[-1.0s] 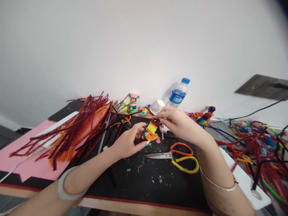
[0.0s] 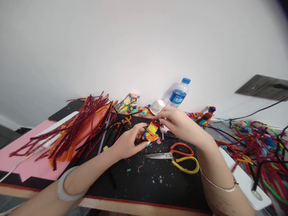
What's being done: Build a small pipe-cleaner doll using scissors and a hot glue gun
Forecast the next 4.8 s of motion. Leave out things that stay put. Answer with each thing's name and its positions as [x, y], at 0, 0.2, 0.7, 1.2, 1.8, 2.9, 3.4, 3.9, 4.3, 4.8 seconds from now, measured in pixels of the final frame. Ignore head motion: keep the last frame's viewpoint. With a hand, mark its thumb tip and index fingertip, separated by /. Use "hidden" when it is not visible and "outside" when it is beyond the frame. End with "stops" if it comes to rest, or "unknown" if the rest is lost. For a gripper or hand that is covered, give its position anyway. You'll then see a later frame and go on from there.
multicolored pipe-cleaner doll: [152, 132] [152, 133] [151, 132] [151, 132] [151, 132] [138, 119] [138, 127] [137, 131] stops
left hand: [146, 143]/[146, 126] [146, 142]/[146, 125] [146, 143]/[146, 125] [146, 142]/[146, 125] [146, 142]/[146, 125] [140, 126]/[134, 115] [139, 128]/[134, 120] [122, 118]/[120, 122] [116, 124]/[112, 127] [118, 113]/[117, 113]
right hand: [161, 119]/[154, 122] [161, 120]/[154, 122] [159, 119]/[155, 122] [161, 118]/[156, 124] [159, 119]/[153, 122] [166, 118]/[169, 126] [166, 130]/[164, 133] [170, 129]/[168, 134] [168, 130]/[167, 135] [167, 131]/[166, 136]

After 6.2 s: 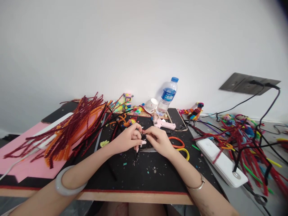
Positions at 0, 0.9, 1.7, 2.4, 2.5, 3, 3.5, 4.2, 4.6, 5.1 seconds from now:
short black pipe cleaner: [138, 150] [138, 147] [138, 150] [140, 149] [141, 149] [140, 149] [142, 143] [141, 146] [142, 150] [139, 150]
left hand: [146, 142]/[140, 134] [142, 136]/[141, 140] [142, 135]/[140, 141] [142, 135]/[140, 141] [142, 135]/[140, 141] [142, 135]/[140, 141] [144, 136]/[144, 143] [143, 138]/[141, 146] [146, 138]/[146, 142] [146, 138]/[145, 144]
right hand: [148, 135]/[146, 136] [147, 135]/[143, 135] [148, 135]/[143, 134] [147, 134]/[141, 133] [147, 134]/[142, 134] [146, 134]/[144, 136] [148, 133]/[147, 138] [145, 136]/[150, 143] stops

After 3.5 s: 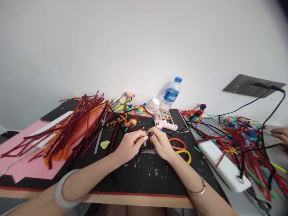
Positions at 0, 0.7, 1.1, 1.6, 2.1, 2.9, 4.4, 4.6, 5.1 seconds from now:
short black pipe cleaner: [144, 145] [143, 147] [143, 152] [141, 152] [141, 152] [143, 148] [151, 144] stops
left hand: [146, 137]/[146, 144] [145, 139]/[142, 147] [148, 139]/[148, 143] [148, 140]/[147, 145] [145, 138]/[144, 143] [142, 138]/[141, 143] [144, 132]/[142, 135] [143, 131]/[140, 137] [141, 132]/[140, 136]
right hand: [150, 134]/[149, 139] [147, 138]/[152, 144] [150, 134]/[154, 141] [150, 136]/[153, 143] [150, 137]/[148, 137] [149, 137]/[144, 134] [147, 139]/[148, 145] stops

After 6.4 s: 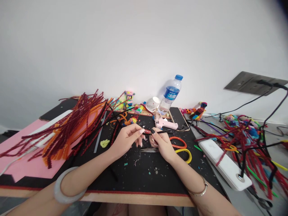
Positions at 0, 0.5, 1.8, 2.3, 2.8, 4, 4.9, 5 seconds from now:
left hand: [145, 130]/[143, 135] [147, 133]/[145, 135] [147, 137]/[140, 143] [145, 133]/[143, 138] [144, 134]/[143, 138] [143, 136]/[147, 136] [144, 141]/[148, 142] [144, 141]/[148, 142]

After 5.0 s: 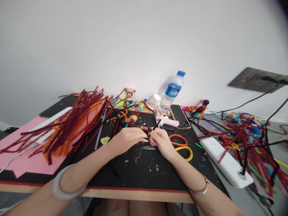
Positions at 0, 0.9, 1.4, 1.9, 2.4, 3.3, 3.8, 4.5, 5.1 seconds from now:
short black pipe cleaner: [155, 127] [154, 131] [158, 127] [155, 129] [155, 129] [132, 114] [143, 119] [146, 127] [149, 129]
slim red lighter: [146, 129] [147, 129] [149, 130] [147, 129] [147, 129] [150, 130] [150, 126] [159, 128] [157, 129]
left hand: [145, 138]/[148, 140] [148, 133]/[143, 140] [149, 138]/[146, 136] [148, 138]/[144, 143] [146, 134]/[139, 141] [136, 118]/[132, 124] [143, 125]/[145, 127] [148, 130]/[144, 133] [151, 133]/[147, 137]
right hand: [150, 130]/[154, 141] [150, 131]/[150, 146] [152, 128]/[151, 141] [149, 132]/[153, 144] [150, 130]/[151, 137] [156, 127]/[159, 135] [154, 129]/[150, 127] [162, 119]/[158, 131] [157, 125]/[159, 135]

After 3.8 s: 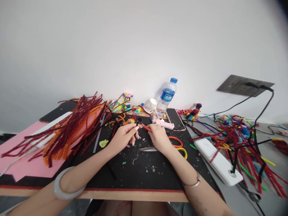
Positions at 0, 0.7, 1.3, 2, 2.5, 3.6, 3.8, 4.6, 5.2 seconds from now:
short black pipe cleaner: [139, 122] [142, 129] [145, 131] [146, 130] [147, 130] [147, 134] stops
slim red lighter: [147, 128] [154, 130] [153, 132] [152, 133] stops
left hand: [139, 128]/[141, 129] [144, 132]/[141, 135] [146, 135]/[143, 139] [146, 134]/[143, 139] [146, 134]/[143, 139] stops
right hand: [150, 131]/[146, 130] [157, 121]/[153, 133] [153, 127]/[154, 136] [153, 128]/[155, 136] [153, 128]/[155, 135] [154, 127]/[156, 135] [154, 127]/[156, 135] [153, 128]/[155, 137] [152, 129]/[154, 138]

